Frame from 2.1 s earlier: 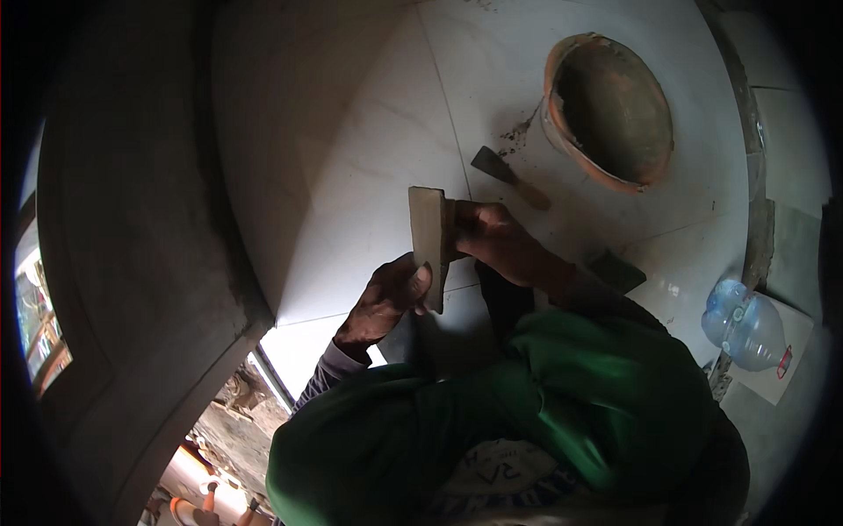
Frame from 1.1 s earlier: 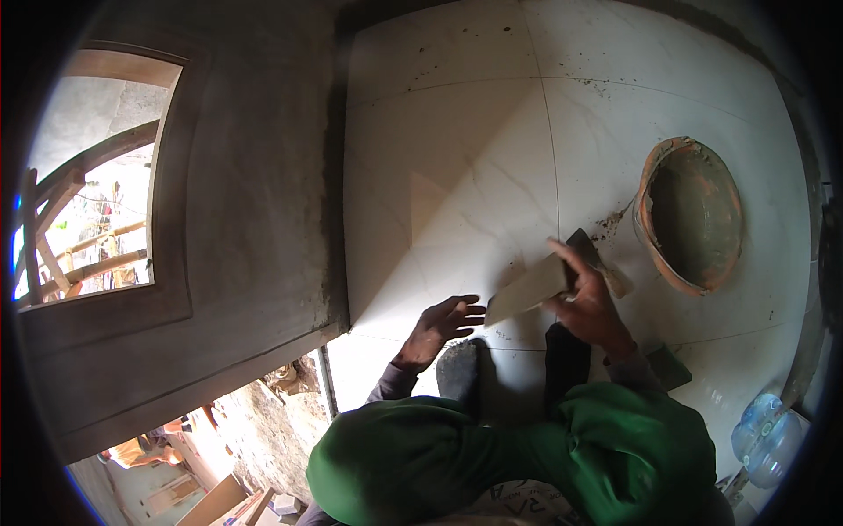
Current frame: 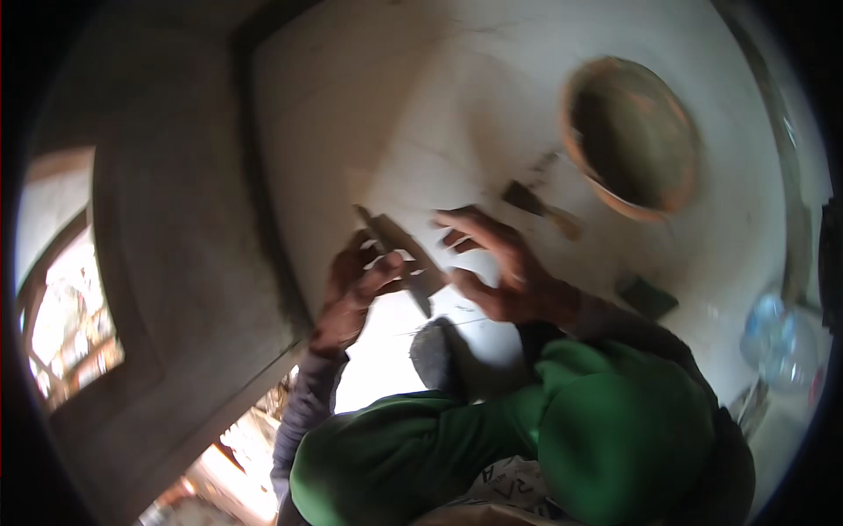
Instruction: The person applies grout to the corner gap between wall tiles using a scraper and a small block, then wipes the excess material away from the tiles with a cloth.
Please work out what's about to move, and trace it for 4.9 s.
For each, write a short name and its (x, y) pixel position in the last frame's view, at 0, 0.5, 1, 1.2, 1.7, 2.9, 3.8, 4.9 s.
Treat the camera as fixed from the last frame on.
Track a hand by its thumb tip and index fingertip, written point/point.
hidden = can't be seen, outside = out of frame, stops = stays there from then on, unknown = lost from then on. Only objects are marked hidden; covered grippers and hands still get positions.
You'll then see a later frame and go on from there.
rectangular plastering trowel with wooden handle: (395, 258) (707, 198) (694, 244) (686, 236) (693, 235) (693, 271) (679, 198) (671, 233)
putty knife with wooden handle: (540, 209) (540, 209) (540, 209) (505, 197) (474, 100) (606, 162) (605, 154) (591, 172)
left hand: (390, 263)/(394, 239) (479, 138)/(469, 130) (547, 232)/(526, 249) (531, 214)/(511, 235) (473, 137)/(448, 133) (610, 154)/(591, 152) (597, 161)/(591, 149) (583, 162)/(561, 167)
right hand: (452, 274)/(425, 228) (706, 234)/(704, 192) (682, 266)/(705, 242) (686, 260)/(701, 234) (687, 256)/(700, 233) (705, 292)/(701, 265) (687, 229)/(679, 196) (679, 261)/(664, 236)

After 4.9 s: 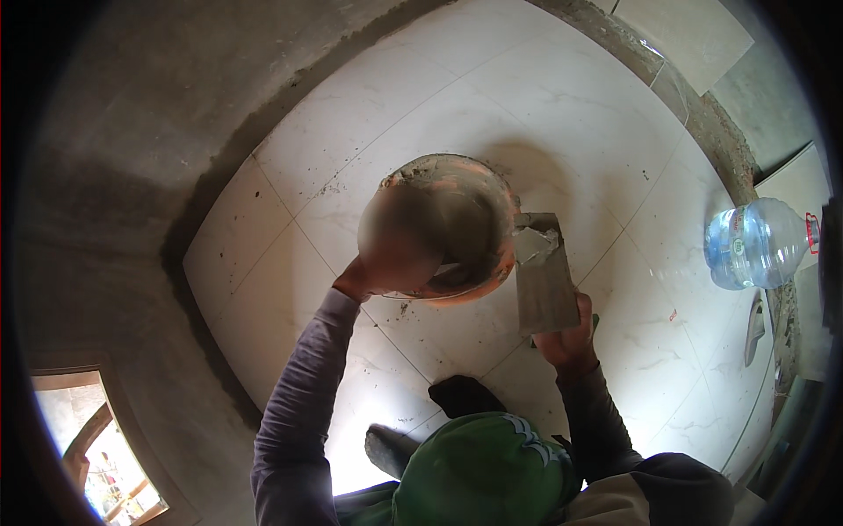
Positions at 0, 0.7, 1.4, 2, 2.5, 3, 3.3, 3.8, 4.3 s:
rectangular plastering trowel with wooden handle: (544, 274) (494, 271) (513, 263) (222, 278) (205, 278) (193, 269) (180, 275) (189, 272) (187, 282)
left hand: (428, 267)/(416, 279) (434, 280)/(431, 267) (397, 251)/(391, 235) (250, 318)/(237, 319) (250, 323)/(237, 331) (251, 320)/(242, 327) (252, 319)/(245, 329) (259, 323)/(249, 333) (267, 326)/(251, 336)
right hand: (565, 292)/(538, 280) (523, 280)/(493, 263) (534, 277)/(492, 248) (230, 266)/(217, 271) (221, 282)/(210, 277) (195, 271)/(199, 272) (183, 273)/(183, 273) (191, 270)/(193, 272) (188, 279)/(188, 273)

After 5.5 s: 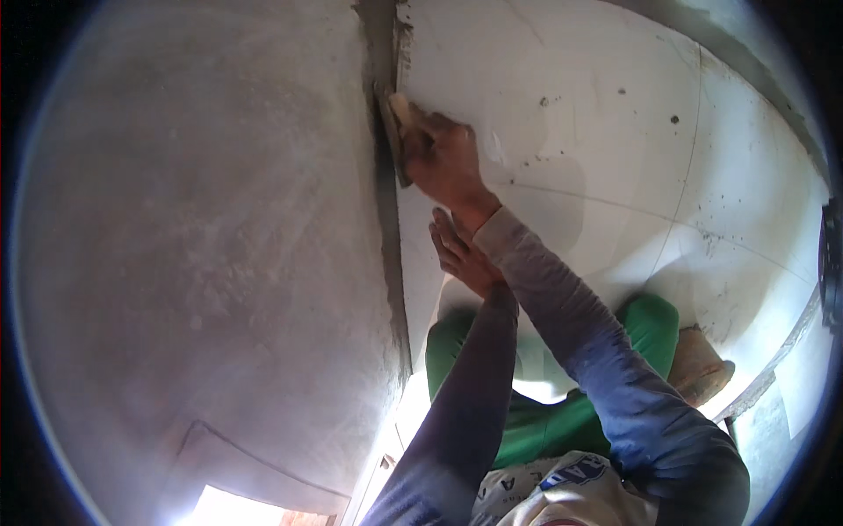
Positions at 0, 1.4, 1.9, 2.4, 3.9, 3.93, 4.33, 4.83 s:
rectangular plastering trowel with wooden handle: (396, 131) (405, 124) (420, 111) (422, 7) (433, 75) (432, 67) (420, 28) (415, 136)
left hand: (487, 222)/(452, 206) (497, 250)/(461, 235) (503, 248)/(461, 235) (501, 252)/(464, 236) stops
right hand: (411, 128)/(406, 110) (414, 113)/(407, 92) (432, 118)/(431, 91) (438, 19)/(430, 3) (441, 81)/(435, 67) (444, 68)/(439, 54) (427, 24)/(424, 15) (425, 122)/(420, 107)

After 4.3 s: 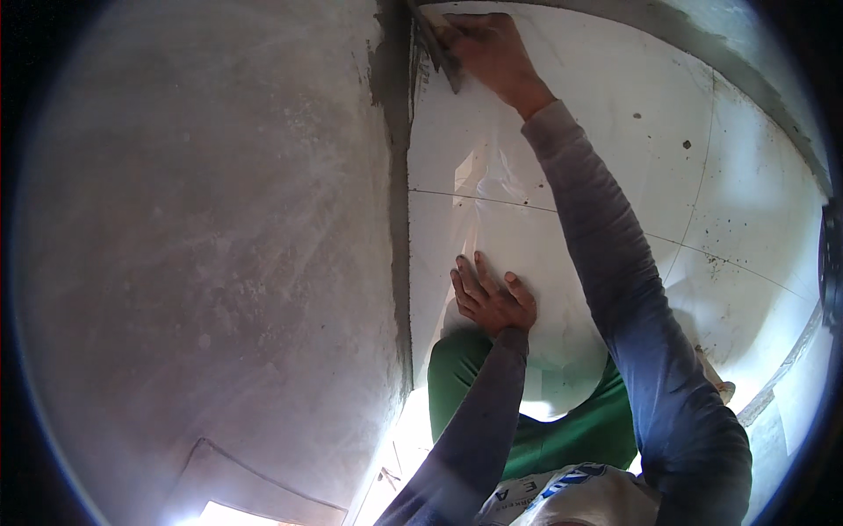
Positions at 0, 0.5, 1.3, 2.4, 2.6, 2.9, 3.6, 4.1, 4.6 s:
rectangular plastering trowel with wooden handle: (437, 42) (429, 153) (444, 94) (439, 119) (415, 168) (424, 164) (697, 421) (678, 444) (681, 456)
left hand: (509, 272)/(475, 255) (505, 274)/(470, 255) (508, 273)/(472, 254) (506, 266)/(476, 248) (506, 270)/(469, 257) (506, 269)/(470, 256) (479, 241)/(459, 223) (658, 420)/(660, 403) (654, 369)/(654, 359)
right hand: (445, 38)/(441, 29) (440, 140)/(435, 124) (450, 90)/(443, 74) (445, 131)/(439, 119) (423, 174)/(418, 158) (429, 175)/(426, 158) (696, 441)/(710, 415) (689, 448)/(690, 436) (687, 460)/(690, 447)

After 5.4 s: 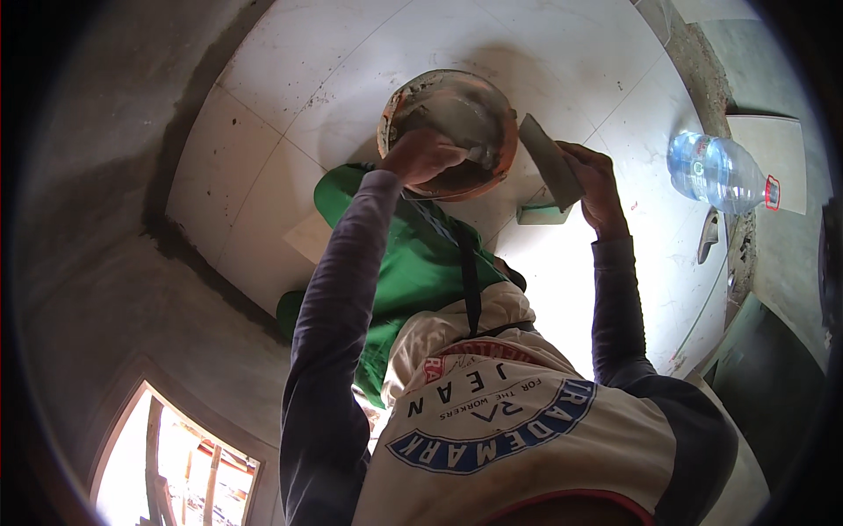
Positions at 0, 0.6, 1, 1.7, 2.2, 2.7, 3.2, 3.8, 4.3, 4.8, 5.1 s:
rectangular plastering trowel with wooden handle: (549, 162) (493, 160) (517, 161) (507, 171) (532, 163) (523, 171) (530, 177) (501, 169) (531, 151) (474, 137) (311, 196)
putty knife with wooden handle: (469, 154) (462, 160) (454, 157) (464, 151) (430, 153) (435, 163) (439, 172) (467, 175) (431, 172) hidden hidden
left hand: (461, 158)/(456, 155) (450, 189)/(447, 161) (433, 189)/(434, 156) (422, 162)/(447, 167) (418, 155)/(410, 156) (420, 169)/(412, 165) (431, 172)/(429, 175) (448, 200)/(450, 182) (438, 179)/(430, 162) (393, 167)/(380, 152) (292, 282)/(279, 285)
right hand: (565, 153)/(552, 146) (524, 170)/(503, 159) (541, 177)/(505, 153) (537, 172)/(487, 157) (564, 172)/(529, 153) (553, 176)/(529, 165) (557, 186)/(531, 171) (523, 183)/(494, 166) (555, 169)/(518, 145) (496, 152)/(458, 126) (328, 192)/(312, 189)

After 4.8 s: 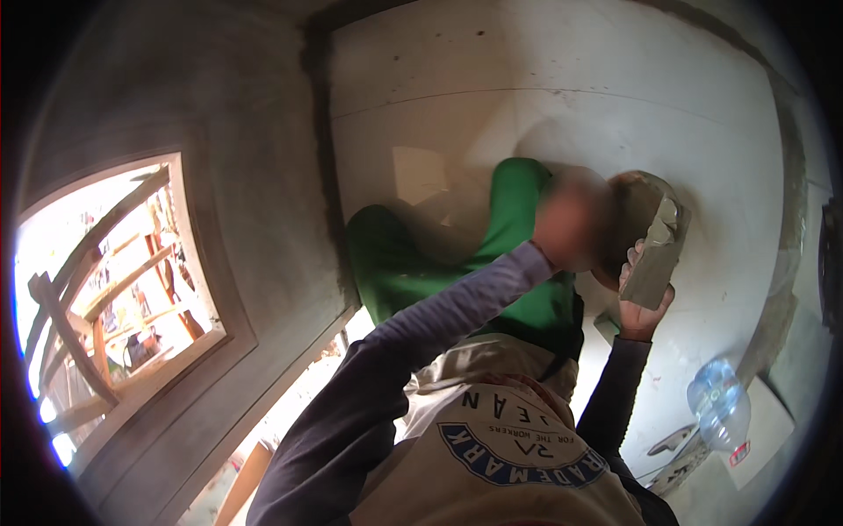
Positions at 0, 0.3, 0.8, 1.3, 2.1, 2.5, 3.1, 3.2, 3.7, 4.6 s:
rectangular plastering trowel with wooden handle: (656, 254) (502, 160) (340, 122) (338, 125) (350, 149) (348, 172) (344, 92) (340, 119) (344, 156) (348, 209)
left hand: (590, 214)/(591, 193) (401, 202)/(383, 192) (384, 218)/(368, 219) (394, 218)/(377, 218) (383, 239)/(388, 250) (400, 233)/(393, 264) (397, 223)/(390, 253) (391, 231)/(385, 260) (392, 222)/(389, 244) (416, 272)/(397, 260)
right hand: (665, 281)/(649, 233) (521, 174)/(506, 156) (344, 122)/(341, 119) (344, 126)/(341, 118) (352, 152)/(349, 144) (351, 169)/(349, 157) (345, 92)/(349, 83) (336, 122)/(340, 115) (342, 159)/(343, 151) (340, 196)/(346, 191)

